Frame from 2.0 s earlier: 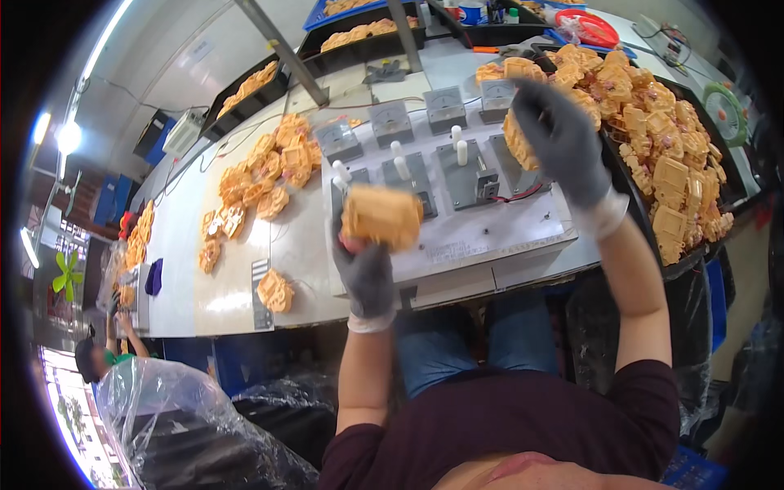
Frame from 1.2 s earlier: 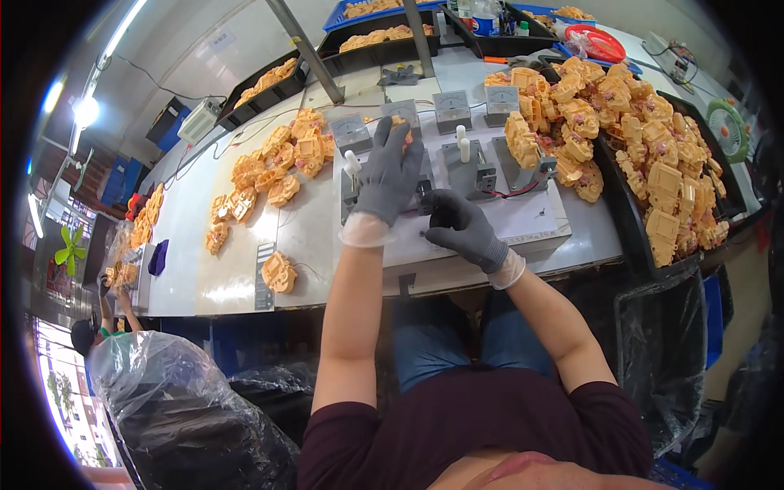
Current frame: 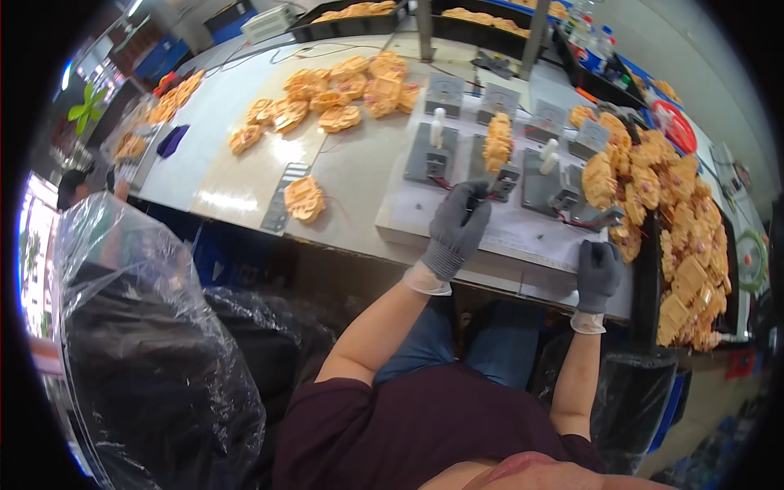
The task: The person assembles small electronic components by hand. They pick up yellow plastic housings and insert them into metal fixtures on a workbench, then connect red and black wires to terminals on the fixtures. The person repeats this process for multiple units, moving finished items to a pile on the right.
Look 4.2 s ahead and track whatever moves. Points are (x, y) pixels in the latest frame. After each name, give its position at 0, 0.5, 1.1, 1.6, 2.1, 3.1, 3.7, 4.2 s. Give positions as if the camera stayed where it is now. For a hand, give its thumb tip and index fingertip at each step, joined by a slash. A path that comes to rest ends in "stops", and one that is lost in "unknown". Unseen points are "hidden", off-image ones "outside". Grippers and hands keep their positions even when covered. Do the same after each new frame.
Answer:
yellow plastic housing: (599, 180) (599, 180) (599, 180) (599, 180) (599, 180) (681, 153) hidden hidden
yellow plastic housing: hidden hidden (361, 153) (396, 145) (609, 257) (599, 269) (602, 203) (601, 167)
left hand: (482, 202)/(483, 185) (381, 123)/(366, 104) (377, 168)/(361, 146) (378, 159)/(387, 135) (598, 273)/(605, 244) (593, 284)/(601, 259) (604, 211)/(588, 179) (621, 185)/(611, 158)
right hand: (588, 243)/(593, 248) (591, 245)/(593, 249) (588, 245)/(590, 247) (583, 248)/(589, 246) (590, 259)/(594, 235) (668, 163)/(675, 147) (621, 215)/(629, 197) (589, 231)/(602, 223)

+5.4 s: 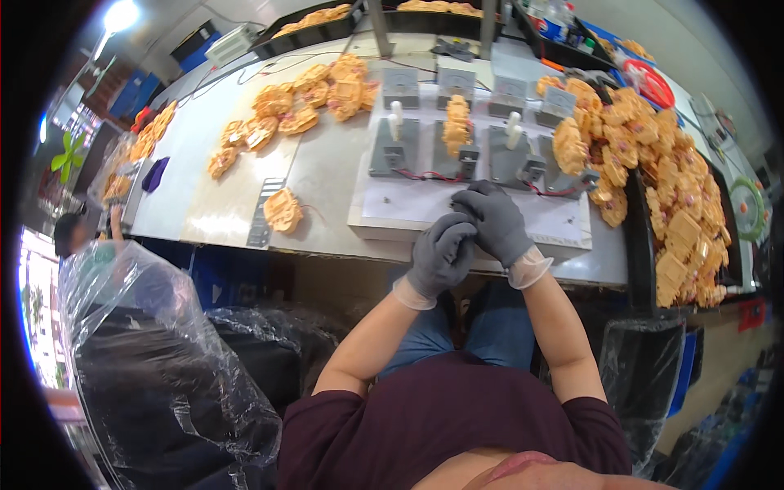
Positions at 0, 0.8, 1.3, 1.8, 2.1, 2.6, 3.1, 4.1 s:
yellow plastic housing: (345, 98) (341, 96) (315, 114) (371, 164) (418, 170) (434, 176) (437, 178) (440, 179)
left hand: (467, 236)/(472, 230) (358, 107)/(331, 101) (308, 102)/(311, 101) (359, 183)/(357, 150) (412, 189)/(410, 155) (420, 197)/(425, 165) (421, 194)/(427, 171) (419, 196)/(430, 170)
right hand: (461, 212)/(459, 199) (452, 219)/(455, 197) (450, 219)/(453, 196) (457, 218)/(461, 190) (458, 219)/(463, 190) (456, 219)/(461, 193) (564, 224)/(571, 209) (565, 221)/(572, 216)

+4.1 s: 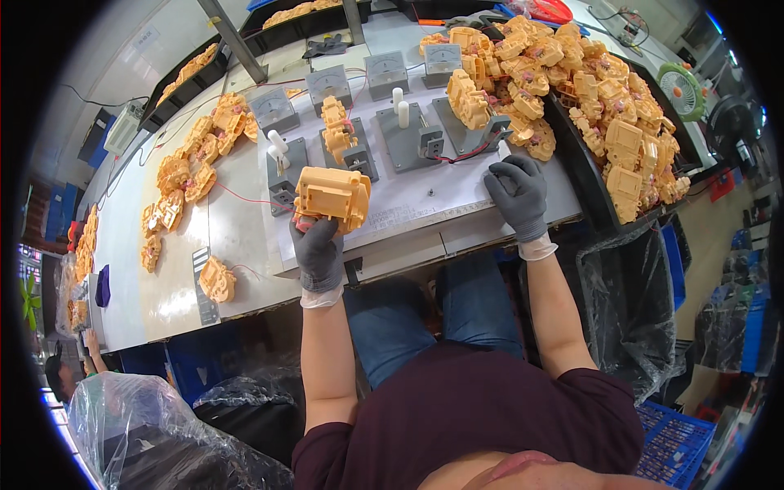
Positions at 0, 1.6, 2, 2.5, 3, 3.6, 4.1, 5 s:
yellow plastic housing: (337, 129) (337, 129) (337, 129) (337, 129) (336, 120) (576, 37) hidden hidden
yellow plastic housing: (332, 198) (304, 204) (362, 217) (389, 209) (366, 213) (352, 215) (322, 173) (335, 128)
left hand: (322, 221)/(325, 188) (285, 232)/(291, 188) (357, 237)/(347, 193) (398, 223)/(372, 195) (359, 223)/(352, 197) (352, 212)/(344, 175) (300, 181)/(273, 149) (334, 167)/(314, 143)
right hand: (491, 177)/(496, 169) (406, 217)/(398, 199) (373, 224)/(367, 209) (422, 189)/(400, 182) (323, 158)/(328, 111) (581, 40)/(598, 24) (528, 61)/(527, 46) (363, 221)/(365, 195)

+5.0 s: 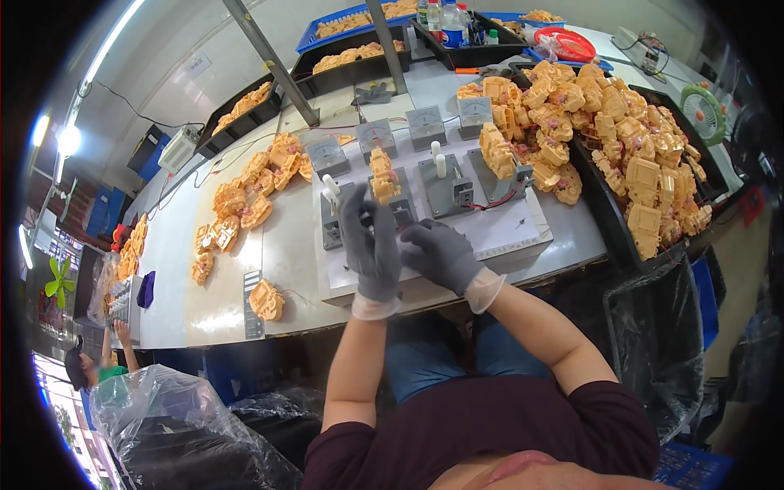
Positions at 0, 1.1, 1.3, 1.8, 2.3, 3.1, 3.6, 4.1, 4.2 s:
yellow plastic housing: (496, 151) (496, 151) (496, 151) (496, 151) (500, 136) (725, 306) hidden hidden hidden
left hand: (381, 211)/(364, 189) (384, 233)/(376, 218) (464, 248)/(463, 231) (528, 225)/(515, 175) (516, 230)/(519, 187) (509, 212)/(497, 179) (473, 229)/(471, 208) (235, 267)/(227, 265) (236, 262)/(223, 260)
right hand: (405, 259)/(408, 236) (516, 213)/(525, 222) (515, 216)/(524, 220) (523, 224)/(530, 203) (485, 154)/(484, 123) (721, 302)/(721, 305) (627, 281)/(627, 280) (555, 260)/(552, 258) (566, 246)/(560, 242)

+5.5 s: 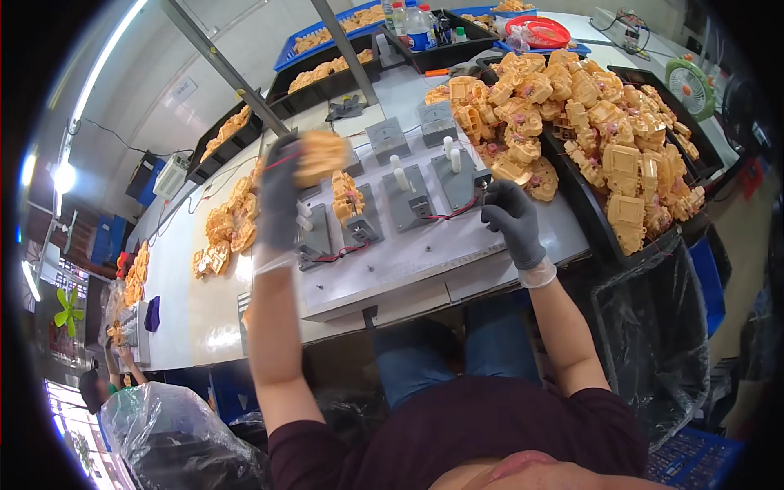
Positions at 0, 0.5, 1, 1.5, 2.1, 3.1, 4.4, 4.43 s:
yellow plastic housing: (315, 158) (448, 141) (452, 156) stops
yellow plastic housing: (244, 236) (244, 236) (244, 236) (244, 236) (244, 236) (278, 247) (319, 342) (318, 341)
left hand: (292, 153)/(293, 142) (472, 155)/(453, 138) (389, 257)/(381, 240) (345, 279)/(337, 271) (262, 235)/(249, 227) (278, 250)/(265, 257) (324, 360)/(320, 320) (323, 359)/(320, 318)
right hand: (482, 208)/(485, 188) (476, 211)/(477, 192) (479, 221)/(481, 203) (375, 275)/(373, 262) (378, 277)/(371, 254) (378, 274)/(373, 255) (394, 263)/(385, 242) (394, 263)/(385, 241)

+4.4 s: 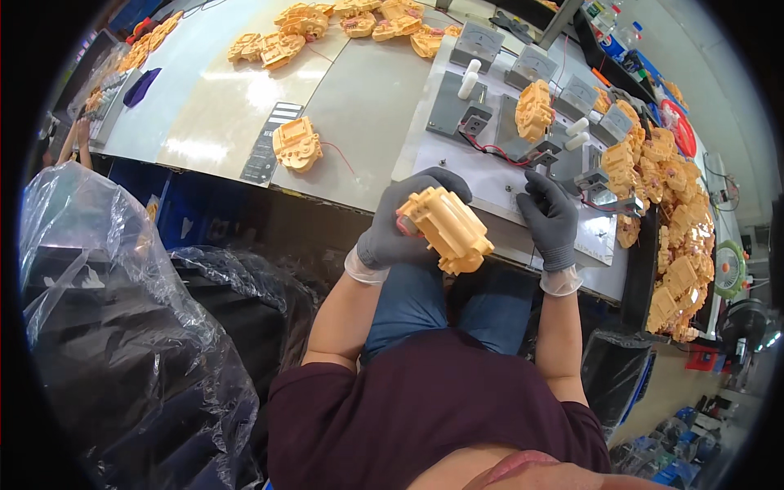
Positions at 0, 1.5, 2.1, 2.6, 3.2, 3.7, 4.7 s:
yellow plastic housing: (533, 110) (646, 92) (652, 176) hidden hidden hidden hidden
yellow plastic housing: (445, 228) (511, 192) (512, 173) (541, 88) (538, 94) (534, 110) (534, 110)
left hand: (448, 256)/(454, 200) (516, 203)/(514, 152) (506, 189)/(505, 145) (535, 76)/(530, 54) (549, 116)/(539, 91) (497, 163)/(493, 143) (321, 30)/(296, 20)
right hand: (521, 198)/(529, 174) (629, 104)/(658, 87) (651, 176)/(659, 172) (526, 187)/(554, 148) (519, 191)/(527, 158) (509, 186)/(516, 175) (606, 231)/(612, 229)

